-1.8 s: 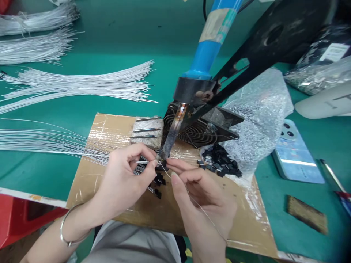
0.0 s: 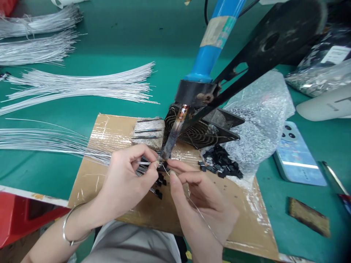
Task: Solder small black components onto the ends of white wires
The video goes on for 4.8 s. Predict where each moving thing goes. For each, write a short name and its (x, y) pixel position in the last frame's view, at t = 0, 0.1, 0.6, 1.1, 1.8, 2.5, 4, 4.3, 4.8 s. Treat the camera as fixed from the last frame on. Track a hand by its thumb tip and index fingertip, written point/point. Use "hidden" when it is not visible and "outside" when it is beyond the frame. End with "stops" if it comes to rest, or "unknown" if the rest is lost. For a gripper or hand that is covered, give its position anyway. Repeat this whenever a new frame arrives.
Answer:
left hand: (154, 165)/(156, 169) (153, 165)/(156, 170) (152, 165)/(156, 171) (153, 165)/(156, 172) (153, 164)/(156, 171) (153, 164)/(156, 172) (104, 100)/(105, 92) (93, 96)/(92, 88) (49, 73)/(56, 80)

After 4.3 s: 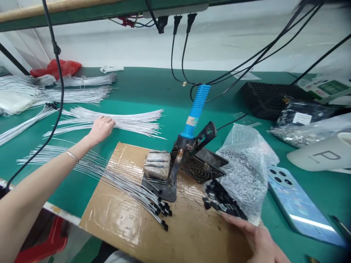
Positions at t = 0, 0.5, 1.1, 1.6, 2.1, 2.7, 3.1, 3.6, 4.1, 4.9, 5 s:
thin silver solder wire: hidden hidden (208, 258) (215, 258) (189, 260) (195, 250) (191, 248) (193, 235) (192, 237) (191, 232) (191, 233)
pair of white wires: hidden (97, 114) (93, 180) (99, 178) (94, 185) (102, 185) stops
left hand: (118, 127)/(119, 122) (100, 114)/(101, 117) (102, 175)/(106, 182) (104, 177)/(109, 183) (151, 226)/(162, 231) (161, 219)/(158, 232) (163, 215)/(159, 229) (160, 211)/(159, 221) (161, 210)/(159, 222) (159, 210)/(157, 224) (158, 209)/(158, 223)

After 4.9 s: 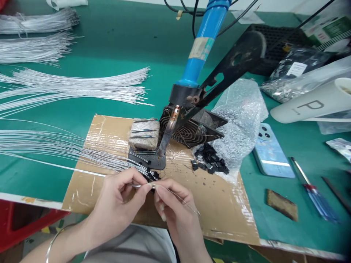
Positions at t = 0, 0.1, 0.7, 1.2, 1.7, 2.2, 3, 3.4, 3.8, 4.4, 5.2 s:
thin silver solder wire: (180, 199) (181, 199) (181, 200) (180, 200) (183, 197) (180, 196) (224, 202) (226, 203) (227, 201) (189, 203) (186, 202)
pair of white wires: (72, 169) (73, 169) (72, 178) (73, 178) (73, 177) (74, 177) (74, 177) (73, 176) (73, 174) (77, 167) (77, 166)
small black component: hidden hidden hidden hidden hidden hidden (195, 163) (196, 172) (195, 176) (155, 182) (154, 178)
left hand: (146, 182)/(146, 196) (146, 181)/(146, 195) (147, 178)/(146, 191) (148, 180)/(147, 193) (149, 183)/(149, 194) (147, 180)/(148, 191) (146, 177)/(147, 183) (146, 176)/(149, 181) (145, 176)/(149, 181) (149, 180)/(150, 188) (150, 179)/(151, 187)
right hand: (158, 185)/(152, 192) (158, 185)/(153, 192) (161, 182)/(152, 182) (157, 185)/(152, 188) (157, 185)/(156, 194) (159, 182)/(154, 186) (196, 165)/(199, 170) (197, 172)/(200, 171) (195, 175)/(198, 175) (160, 177)/(158, 180) (160, 177)/(154, 178)

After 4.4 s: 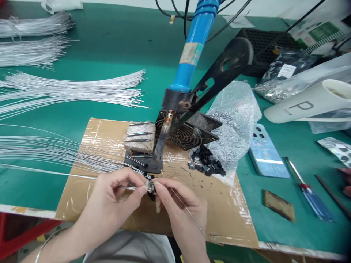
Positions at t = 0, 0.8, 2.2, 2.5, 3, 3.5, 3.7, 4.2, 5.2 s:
thin silver solder wire: (185, 208) (183, 208) (187, 198) stops
pair of white wires: (69, 175) (69, 173) (76, 161) (76, 160) (77, 159) (75, 159) stops
small black component: (151, 187) (150, 183) (153, 164) stops
left hand: (144, 185)/(146, 194) (146, 184)/(147, 192) (148, 163)/(148, 169) (148, 162)/(148, 168) (148, 161)/(150, 166) (147, 163)/(148, 168) stops
right hand: (156, 182)/(154, 185) (156, 182)/(150, 182) (166, 172)/(170, 186) stops

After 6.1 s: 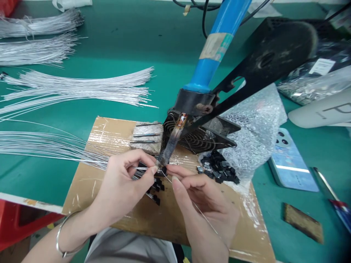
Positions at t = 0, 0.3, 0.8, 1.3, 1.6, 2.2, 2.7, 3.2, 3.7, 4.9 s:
thin silver solder wire: (199, 210) (198, 212) (195, 212) (193, 212) (193, 213) (193, 215) (193, 216) (194, 216) (194, 217) hidden
left hand: (151, 168)/(154, 174) (152, 168)/(154, 174) (152, 169)/(155, 175) (152, 169)/(154, 174) (151, 169)/(154, 176) (153, 170)/(155, 176) (152, 169)/(154, 175) (152, 169)/(154, 175) (152, 170)/(154, 176) (105, 102)/(103, 92)
right hand: (173, 178)/(177, 192) (171, 178)/(175, 192) (171, 179)/(173, 192) (171, 179)/(173, 192) (169, 178)/(171, 190) (170, 179)/(171, 191) (169, 178)/(169, 189) stops

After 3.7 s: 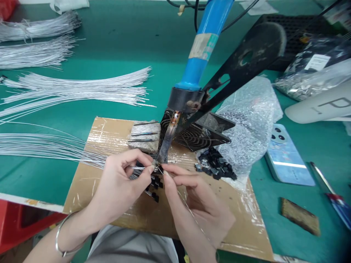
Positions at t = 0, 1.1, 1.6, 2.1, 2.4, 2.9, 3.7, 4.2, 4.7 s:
thin silver solder wire: (190, 211) hidden hidden hidden (200, 246) (192, 237) (186, 220) (180, 218) (189, 216)
pair of white wires: hidden hidden (65, 85) (66, 159) (74, 170) (74, 174) (71, 175) (71, 180) (71, 180)
left hand: (149, 167)/(152, 173) (103, 102)/(102, 93) (77, 88)/(74, 77) (70, 155)/(73, 161) (81, 167)/(87, 170) (92, 182)/(99, 181) (144, 193)/(143, 206) (147, 194)/(147, 205) (147, 189)/(148, 198)

